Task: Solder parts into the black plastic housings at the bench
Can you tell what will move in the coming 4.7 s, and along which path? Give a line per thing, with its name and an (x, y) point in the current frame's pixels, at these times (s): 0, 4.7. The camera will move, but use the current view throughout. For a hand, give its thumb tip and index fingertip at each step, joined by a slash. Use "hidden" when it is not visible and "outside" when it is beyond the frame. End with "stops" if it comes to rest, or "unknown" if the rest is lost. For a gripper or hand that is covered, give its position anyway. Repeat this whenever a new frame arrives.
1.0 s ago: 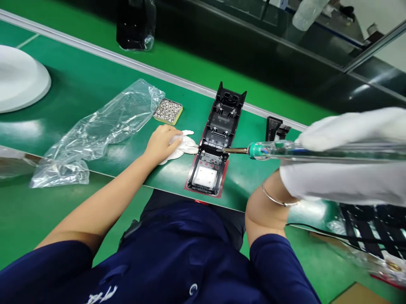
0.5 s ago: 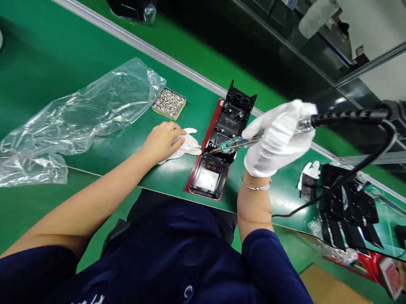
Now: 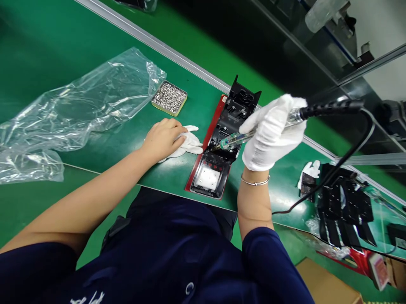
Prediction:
black plastic housing in clear wrap: (135, 3) (30, 16)
left hand: (183, 136)/(185, 132) (38, 74)/(41, 76)

